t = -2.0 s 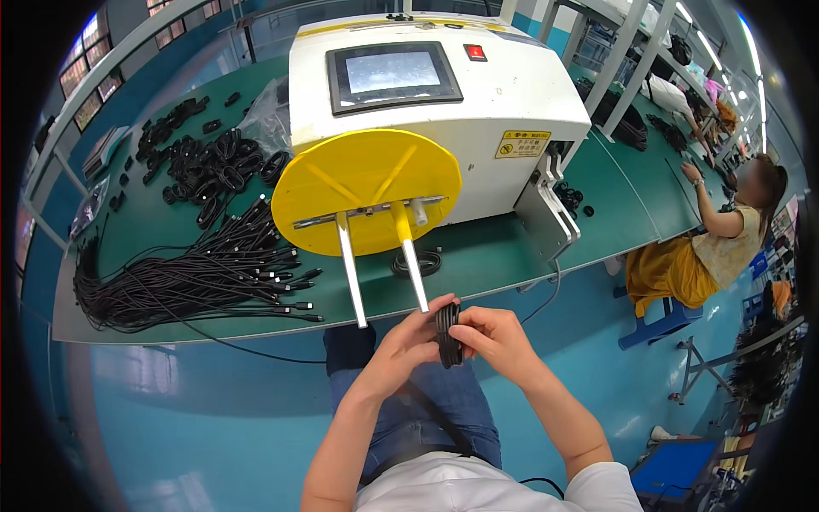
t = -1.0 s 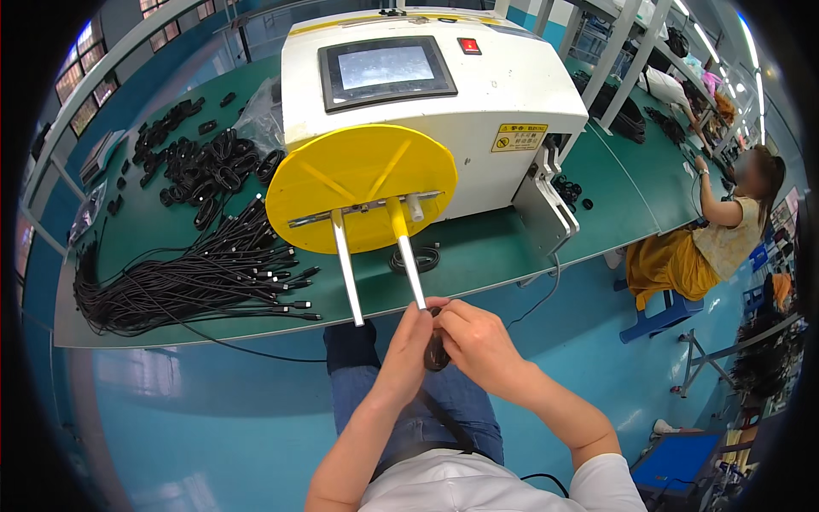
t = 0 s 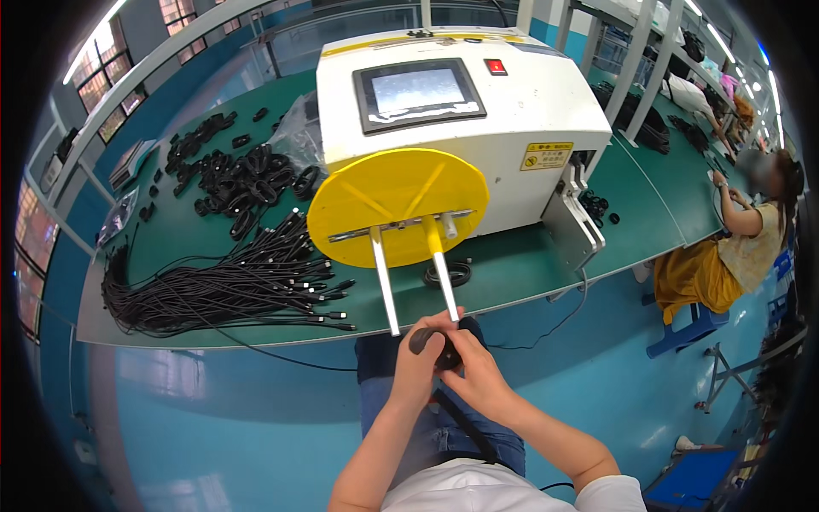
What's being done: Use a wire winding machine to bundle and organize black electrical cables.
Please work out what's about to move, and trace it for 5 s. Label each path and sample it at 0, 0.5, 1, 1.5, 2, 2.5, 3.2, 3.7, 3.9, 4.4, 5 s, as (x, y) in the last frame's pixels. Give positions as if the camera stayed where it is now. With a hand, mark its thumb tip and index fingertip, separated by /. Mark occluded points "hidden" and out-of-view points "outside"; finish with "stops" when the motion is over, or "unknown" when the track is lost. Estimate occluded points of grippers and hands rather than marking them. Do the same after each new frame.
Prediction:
black cable: (435, 347) (392, 343) (396, 343) (409, 330) (381, 327) (218, 196) hidden hidden hidden hidden hidden
black cable: (241, 343) (241, 343) (241, 343) (241, 343) (241, 343) (241, 343) (255, 367) (330, 155) (333, 126) (403, 232) (420, 217)
left hand: (425, 328)/(448, 329) (350, 306)/(392, 319) (358, 307)/(396, 323) (347, 316)/(398, 299) (370, 335)/(362, 307) (229, 195)/(220, 197) (383, 384)/(387, 370) (296, 231)/(296, 183) (390, 254)/(410, 224) (379, 260)/(361, 263) (353, 242)/(346, 236)
right hand: (438, 375)/(443, 319) (464, 369)/(468, 322) (434, 380)/(429, 344) (430, 352)/(417, 345) (415, 337)/(394, 345) (404, 385)/(392, 375) (449, 387)/(439, 376) (488, 286)/(477, 276) (451, 269)/(444, 258) (456, 257)/(458, 240) (441, 251)/(446, 246)

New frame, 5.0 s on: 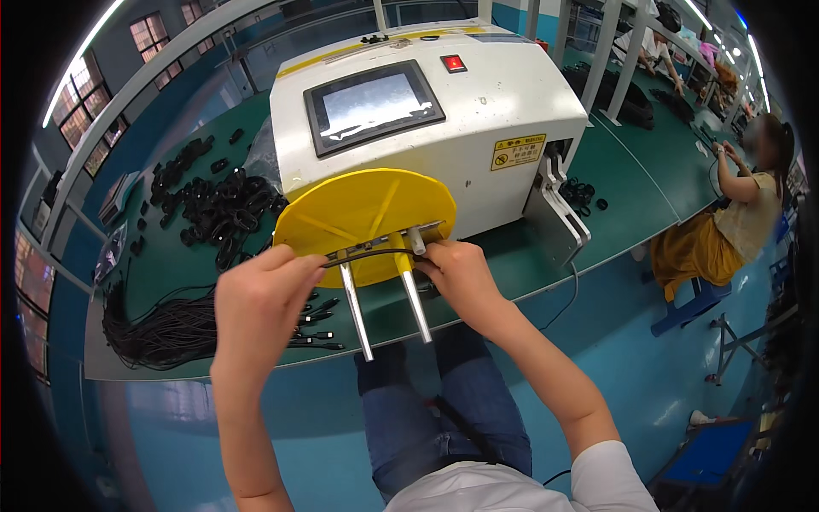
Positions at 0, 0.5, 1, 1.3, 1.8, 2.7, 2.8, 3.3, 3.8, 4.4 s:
black cable: (358, 255) (380, 254) (420, 267) (403, 270) (329, 275) (282, 296) (280, 296) (260, 318) (266, 336) (307, 326)
left hand: (318, 271)/(311, 266) (302, 264)/(299, 264) (310, 267)/(307, 266) (299, 295)/(300, 289) (302, 318)/(304, 312) (311, 319)/(312, 312) (311, 318)/(312, 310) (308, 326)/(309, 316) (317, 343)/(319, 321) (384, 335)/(393, 312)
right hand: (417, 263)/(421, 257) (419, 252)/(423, 249) (420, 251)/(426, 248) (422, 251)/(430, 248) (465, 283)/(467, 279) unknown

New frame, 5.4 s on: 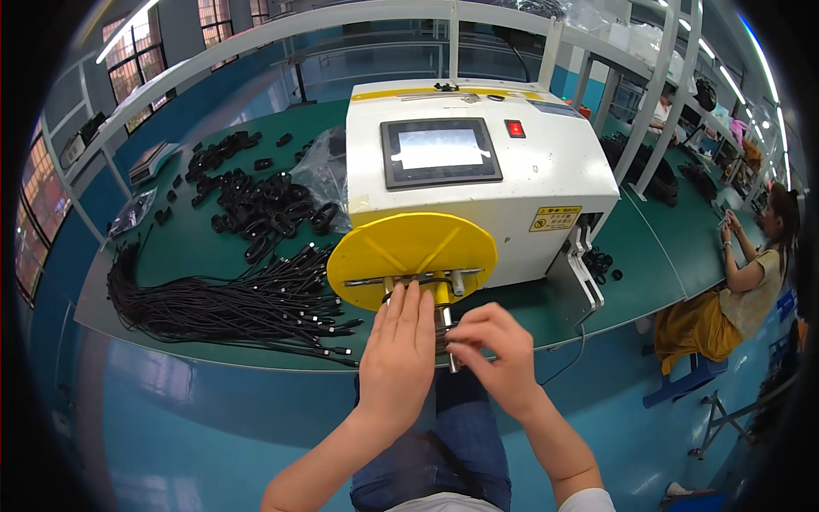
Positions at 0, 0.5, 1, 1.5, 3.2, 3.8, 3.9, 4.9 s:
black cable: (439, 333) (447, 325) (441, 322) (441, 325) (445, 406) (455, 405) (465, 405) (469, 404)
black twist tie: hidden hidden hidden hidden (589, 313) (598, 318) (583, 337) (489, 391)
left hand: (428, 336)/(426, 290) (419, 330)/(421, 286) (415, 333)/(423, 287) (416, 331)/(418, 302) (461, 424)/(453, 413) (464, 419)/(471, 391) (472, 419)/(481, 387) (465, 419)/(457, 403)
right hand: (456, 344)/(452, 336) (466, 306)/(466, 287) (446, 303)/(443, 289) (444, 320)/(439, 305) (599, 310)/(596, 306) (597, 324)/(599, 323) (585, 342)/(588, 340) (510, 390)/(505, 392)

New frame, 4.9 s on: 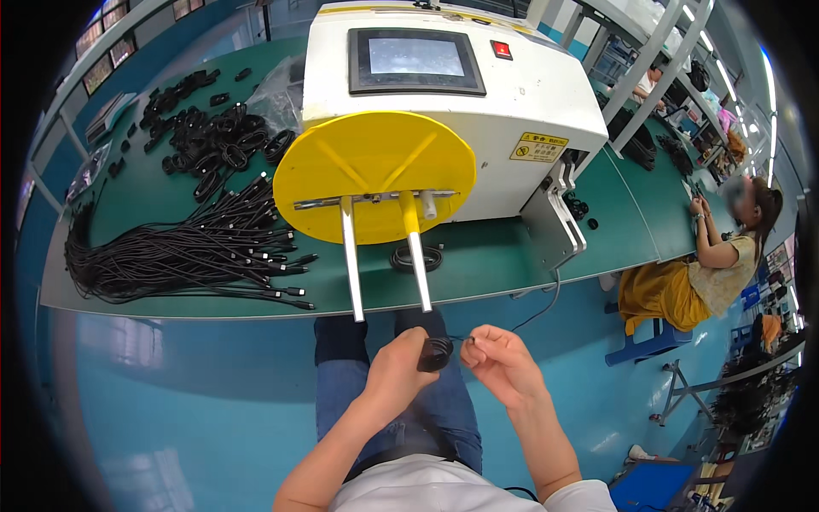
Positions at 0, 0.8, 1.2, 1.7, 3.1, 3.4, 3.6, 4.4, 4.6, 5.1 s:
black cable: (435, 353) (410, 336) (436, 345) (444, 342) (428, 326) (438, 318) (434, 336) (427, 347) (416, 338) (414, 342)
black twist tie: (458, 339) (403, 351) (429, 345) (435, 346) (421, 333) (438, 318) (429, 336) hidden hidden hidden
left hand: (431, 371)/(422, 352) (425, 353)/(422, 310) (439, 363)/(436, 322) (444, 361)/(430, 329) (424, 347)/(422, 301) (415, 340)/(400, 297) (428, 352)/(413, 300) (449, 357)/(428, 290) (446, 354)/(426, 307) (425, 334)/(437, 341)
right hand: (482, 339)/(476, 341) (437, 380)/(425, 362) (444, 355)/(441, 326) (452, 349)/(449, 321) (460, 323)/(453, 309) (467, 322)/(459, 311) (460, 335)/(454, 318) (434, 344)/(426, 321) (450, 338)/(446, 308) (438, 340)/(420, 315)

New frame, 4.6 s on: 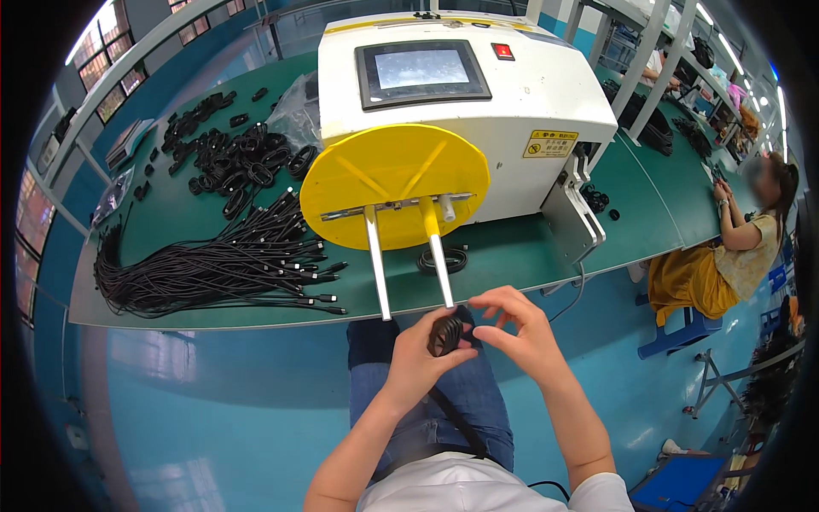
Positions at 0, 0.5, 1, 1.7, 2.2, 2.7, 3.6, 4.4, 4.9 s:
black cable: (445, 335) (443, 339) (442, 348) (438, 358) (438, 348) (435, 344) (393, 331) hidden hidden
left hand: (474, 350)/(454, 305) (453, 330)/(465, 337) (423, 312)/(458, 320) (432, 317)/(448, 325) (432, 314)/(449, 319) (416, 312)/(432, 314) (384, 332)/(379, 300) (274, 230)/(270, 222) (281, 301)/(283, 290)
right hand: (477, 333)/(472, 304) (466, 336)/(448, 312) (452, 341)/(440, 315) (453, 363)/(445, 347) (460, 340)/(457, 327) (449, 359)/(449, 345) (415, 345)/(415, 323) (395, 347)/(390, 323) (372, 357)/(363, 343)

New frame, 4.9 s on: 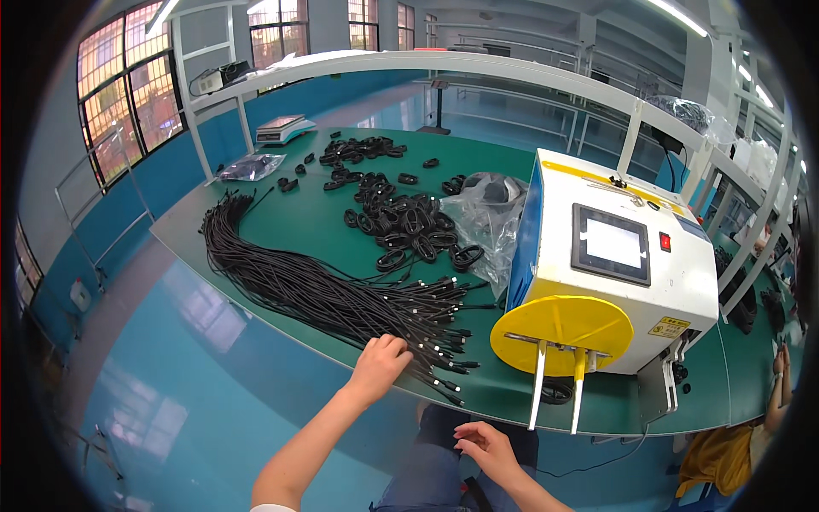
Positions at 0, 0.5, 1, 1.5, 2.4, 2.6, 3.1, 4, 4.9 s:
black cable: (374, 340) (354, 340) (426, 403) (555, 351) (543, 339) (549, 333) (547, 337) (536, 342) (504, 349)
left hand: (400, 364)/(407, 357) (417, 343)/(415, 337) (568, 460)/(598, 450) (547, 351)/(551, 344) (517, 341)/(513, 339) (524, 338)/(519, 336) (519, 339)/(515, 336) (504, 346)/(505, 341) (467, 357)/(474, 349)
right hand: (458, 443)/(456, 430) (463, 447)/(461, 434) (597, 492)/(634, 457) (574, 380)/(579, 375) (575, 366)/(579, 361) (573, 365)/(576, 363) (576, 364)/(579, 362) (599, 372)/(601, 365) (584, 408)/(582, 402)

